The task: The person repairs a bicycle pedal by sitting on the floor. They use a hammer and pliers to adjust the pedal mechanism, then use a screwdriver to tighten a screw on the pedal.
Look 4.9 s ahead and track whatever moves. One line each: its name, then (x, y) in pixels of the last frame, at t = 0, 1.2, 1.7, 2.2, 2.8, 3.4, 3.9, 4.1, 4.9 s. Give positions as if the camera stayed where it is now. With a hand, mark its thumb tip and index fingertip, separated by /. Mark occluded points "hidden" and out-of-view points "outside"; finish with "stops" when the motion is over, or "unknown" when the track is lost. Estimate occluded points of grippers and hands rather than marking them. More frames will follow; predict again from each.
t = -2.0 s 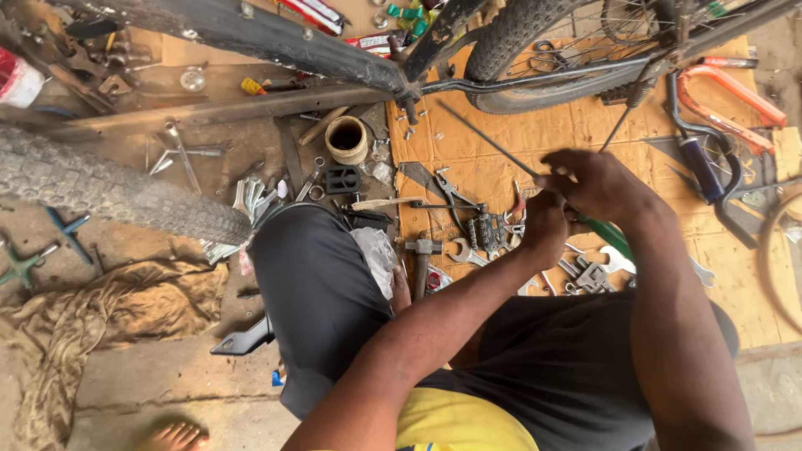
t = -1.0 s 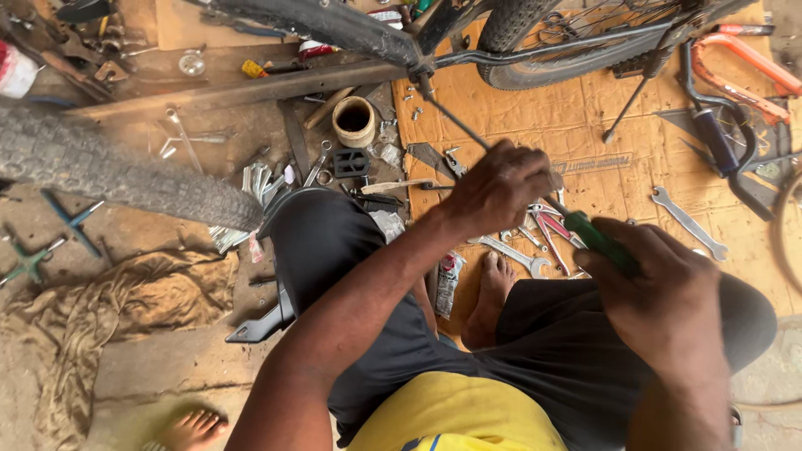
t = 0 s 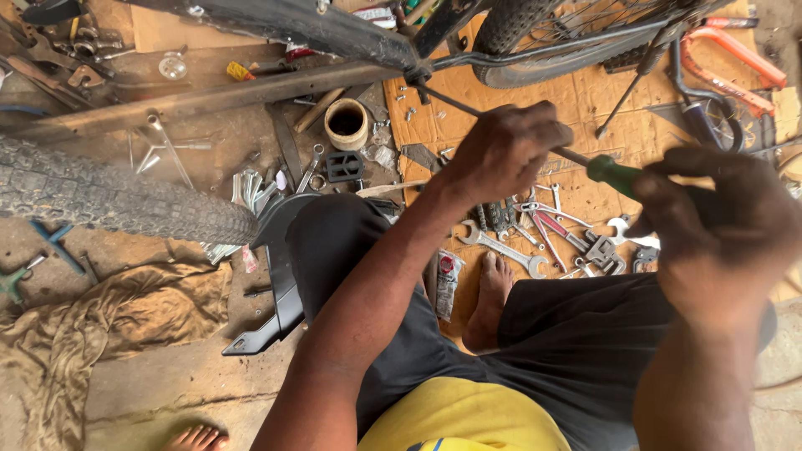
long green-handled screwdriver: (561, 152) (595, 159) (593, 146) (589, 123) (556, 118) (540, 96) (455, 54) (379, 11) (467, 89)
hammer with wooden handle: hidden hidden hidden (563, 271) outside outside hidden hidden hidden
left hand: (555, 136)/(566, 143) (642, 176)/(644, 168) (640, 175)/(647, 157) (632, 144)/(639, 131) (580, 136)/(588, 120) (576, 111)/(575, 110) (494, 48)/(486, 57) (423, 21)/(426, 13) (506, 100)/(502, 107)
right hand: (650, 170)/(671, 161) (427, 244)/(428, 240) (444, 244)/(450, 232) (545, 265)/(570, 213) (720, 227)/outside (749, 229)/(780, 131) (697, 147)/(709, 21) (651, 140)/outside (652, 130)/outside

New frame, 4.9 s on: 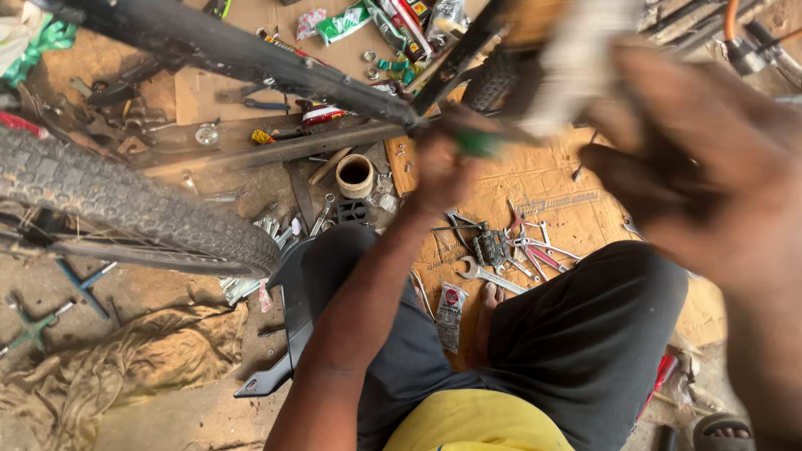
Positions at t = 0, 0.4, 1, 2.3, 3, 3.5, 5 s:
long green-handled screwdriver: (457, 137) (524, 204) (499, 209) (452, 195) (469, 191) (478, 188) (530, 173)
hammer with wooden handle: (608, 94) (674, 195) (586, 259) (536, 286) (557, 272) (558, 271) (652, 247)
left hand: (488, 143)/(486, 149) (579, 244)/(583, 214) (550, 250)/(533, 247) (487, 221)/(487, 222) (503, 211)/(500, 218) (525, 206)/(518, 213) (588, 196)/(594, 181)
right hand: (586, 147)/(596, 33) (650, 193)/(707, 147) (587, 243)/(589, 241) (537, 264)/(534, 264) (552, 256)/(555, 245) (558, 259)/(562, 248) (636, 243)/(669, 203)

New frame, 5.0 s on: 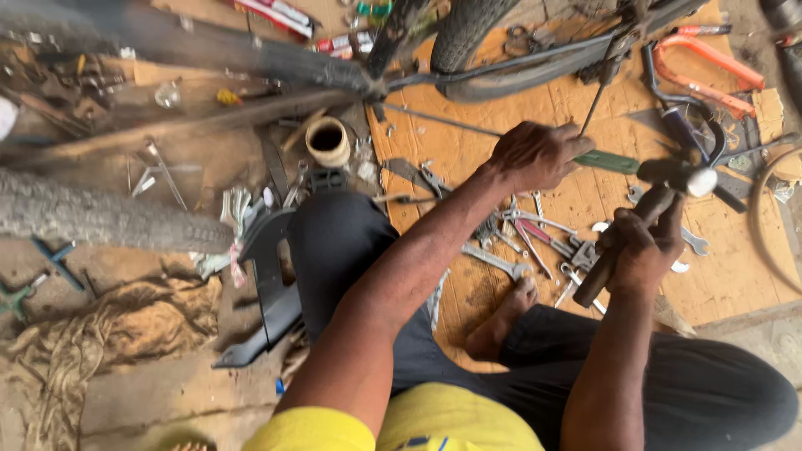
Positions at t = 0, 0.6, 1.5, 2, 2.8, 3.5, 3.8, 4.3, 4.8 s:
long green-handled screwdriver: (514, 138) (518, 133) (510, 134) (515, 123) (496, 107) (502, 144) (459, 162) (439, 162) (441, 167)
hammer with wooden handle: (639, 225) (654, 220) (676, 235) (734, 237) (727, 223) (703, 195) (598, 233) (541, 252) (525, 269)
left hand: (577, 164)/(585, 147) (587, 168)/(589, 149) (583, 155)/(589, 126) (581, 149)/(583, 114) (549, 127)/(549, 91) (565, 195)/(550, 174) (522, 211)/(496, 200) (463, 197)/(468, 200) (469, 196)/(480, 194)
right hand: (621, 220)/(665, 175) (638, 232)/(681, 177) (677, 236)/(706, 216) (696, 221)/(737, 189) (668, 222)/(718, 184) (681, 201)/(793, 154) (592, 219)/(640, 200) (534, 236)/(532, 235) (527, 248)/(522, 243)

